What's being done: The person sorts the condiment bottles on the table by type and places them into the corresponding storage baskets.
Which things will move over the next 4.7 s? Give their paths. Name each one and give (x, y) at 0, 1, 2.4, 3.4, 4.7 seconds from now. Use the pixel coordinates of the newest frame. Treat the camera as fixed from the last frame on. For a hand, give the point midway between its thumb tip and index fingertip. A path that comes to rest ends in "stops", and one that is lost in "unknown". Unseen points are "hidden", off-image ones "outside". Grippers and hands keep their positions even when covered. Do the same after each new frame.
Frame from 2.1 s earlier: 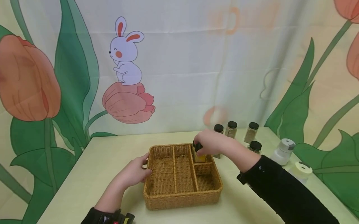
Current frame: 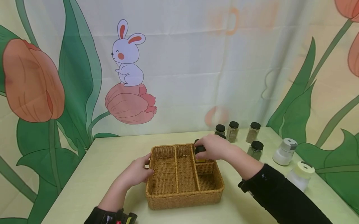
green herb jar with black lid: (255, 151) (255, 151) (255, 151) (251, 150) (246, 152)
right hand: (194, 151) (205, 131) (232, 133) (245, 141) (238, 139)

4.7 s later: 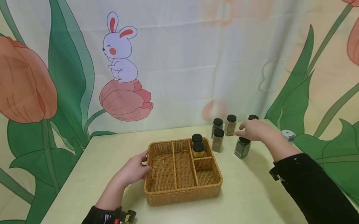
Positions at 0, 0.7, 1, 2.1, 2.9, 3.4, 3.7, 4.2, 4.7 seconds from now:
green herb jar with black lid: (242, 147) (241, 147) (241, 147) (241, 145) (235, 137) (229, 137) (225, 137) (214, 141) (204, 148)
right hand: (236, 133) (235, 134) (233, 133) (235, 138) (230, 130) (225, 131) (221, 131) (213, 135) (203, 140)

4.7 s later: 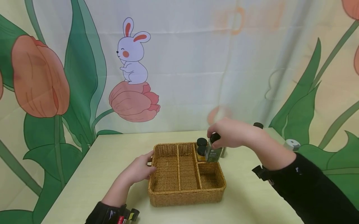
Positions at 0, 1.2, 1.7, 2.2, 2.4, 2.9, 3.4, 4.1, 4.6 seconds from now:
green herb jar with black lid: (213, 149) (209, 161) (207, 168) (207, 171) stops
right hand: (210, 143) (204, 154) (202, 161) (202, 165) (201, 166) (201, 166) (200, 166) (197, 142) (202, 129)

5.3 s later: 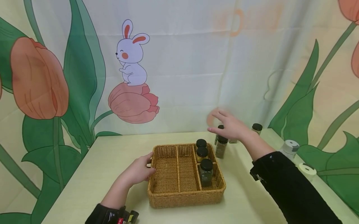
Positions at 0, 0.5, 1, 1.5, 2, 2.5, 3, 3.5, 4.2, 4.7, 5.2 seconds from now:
green herb jar with black lid: (219, 132) (219, 132) (219, 134) (220, 135) (231, 140) (234, 142) (238, 143) stops
right hand: (209, 121) (215, 119) (217, 123) (218, 128) (227, 133) (230, 133) (234, 134) stops

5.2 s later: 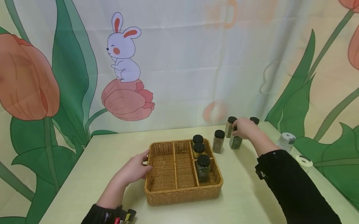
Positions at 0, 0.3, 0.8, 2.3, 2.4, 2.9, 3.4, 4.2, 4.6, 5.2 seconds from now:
green herb jar with black lid: (236, 139) (235, 138) (234, 135) (224, 145) (224, 146) (222, 154) (219, 160) (212, 167) (211, 169) (210, 173)
right hand: (230, 130) (229, 129) (227, 127) (218, 137) (218, 139) (215, 146) (212, 152) (207, 159) (205, 160) (203, 164)

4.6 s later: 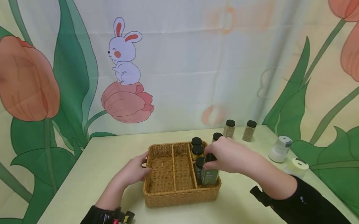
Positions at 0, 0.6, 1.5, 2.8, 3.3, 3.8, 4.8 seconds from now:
green herb jar with black lid: (210, 170) (209, 174) (206, 176) stops
right hand: (204, 162) (202, 166) (201, 173) (200, 169) (202, 139) (207, 127) (214, 132)

